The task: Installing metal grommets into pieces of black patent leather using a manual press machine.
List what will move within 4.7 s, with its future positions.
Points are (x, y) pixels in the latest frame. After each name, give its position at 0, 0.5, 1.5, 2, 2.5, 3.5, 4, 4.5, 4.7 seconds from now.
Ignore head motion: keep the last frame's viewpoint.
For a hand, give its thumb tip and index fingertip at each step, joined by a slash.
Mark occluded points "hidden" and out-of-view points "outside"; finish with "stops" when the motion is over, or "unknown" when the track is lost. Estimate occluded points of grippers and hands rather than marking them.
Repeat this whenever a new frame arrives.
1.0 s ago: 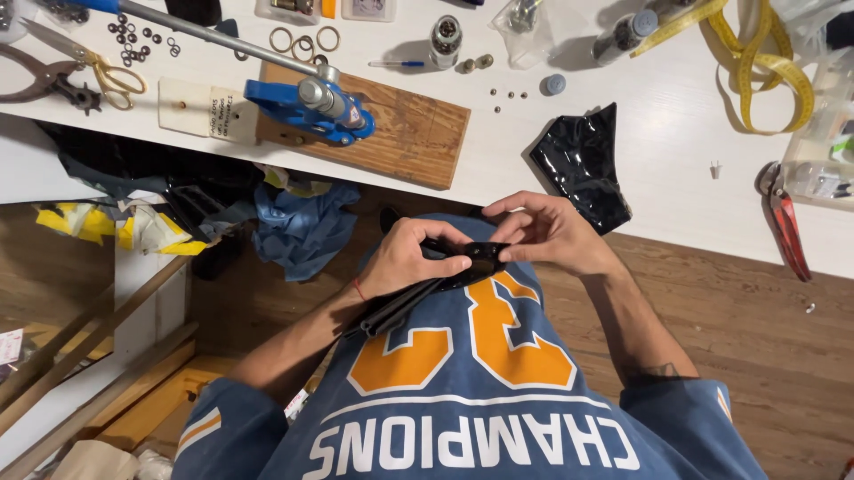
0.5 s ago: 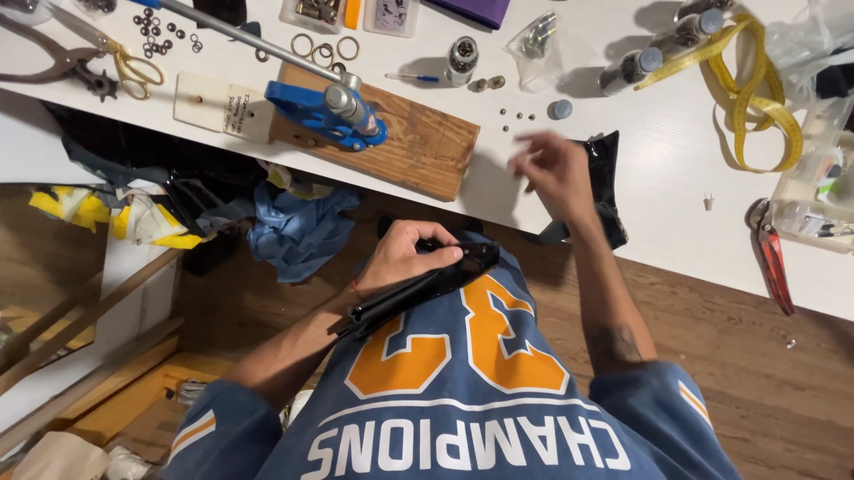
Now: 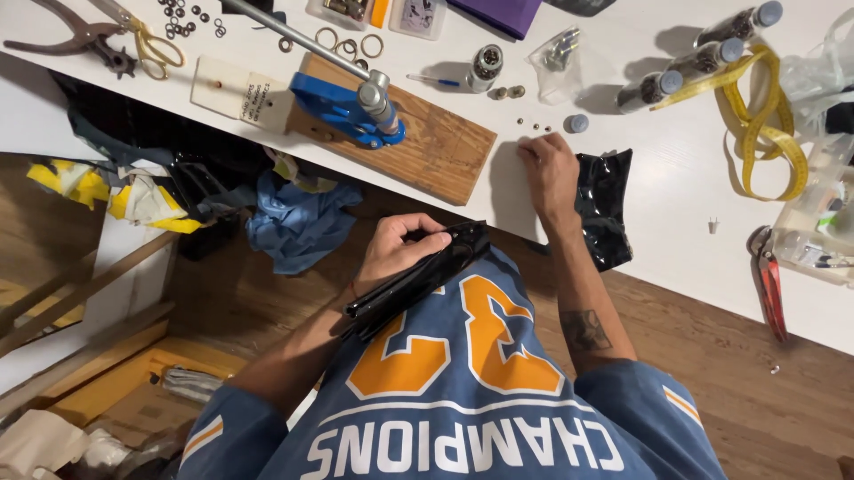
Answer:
folded black patent leather piece: (419, 279) (424, 273) (385, 280) (354, 258) (341, 186) (332, 185) (337, 175) (340, 171) (335, 168)
metal press lever with blue grip: (283, 29) (283, 29) (283, 29) (283, 29) (283, 29) (283, 29) (242, 12) outside outside
small metal grommet: (519, 141) (492, 164) (416, 228) hidden hidden hidden hidden hidden hidden
left hand: (446, 240)/(449, 242) (453, 229)/(455, 233) (415, 230)/(411, 226) (377, 205)/(364, 186) (350, 124)/(338, 114) (337, 124)/(333, 114) (344, 115)/(340, 105) stops
right hand: (521, 152)/(524, 145) (498, 238)/(495, 220) (430, 228)/(438, 219) (399, 206)/(399, 197) (376, 126)/(375, 133) (379, 107)/(381, 103) unknown

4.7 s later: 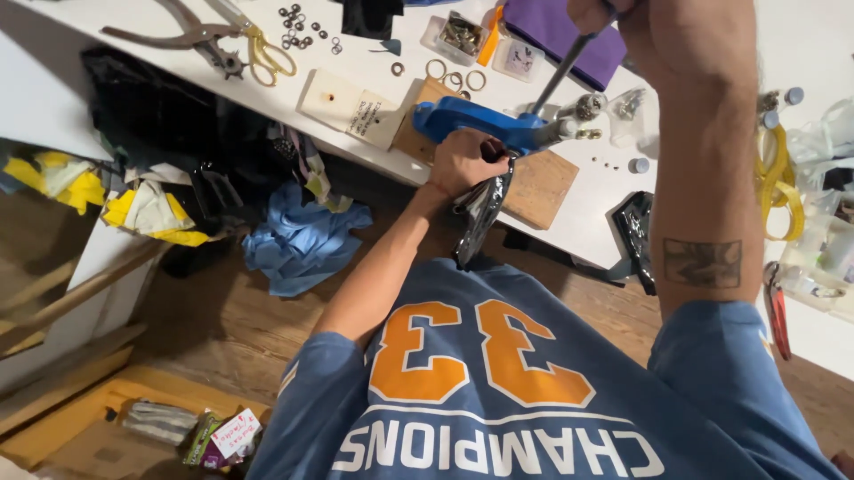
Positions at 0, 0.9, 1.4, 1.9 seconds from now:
folded black patent leather piece: (483, 204) (507, 200) (520, 210) (505, 218)
metal press lever with blue grip: (566, 61) (663, 95) (665, 124) (500, 55)
left hand: (509, 161)/(501, 152) (520, 153)/(503, 146) (529, 155)/(521, 144) (518, 163)/(515, 157)
right hand: outside/(630, 7) (829, 106)/(794, 124) (824, 132)/(791, 145) (579, 21)/outside

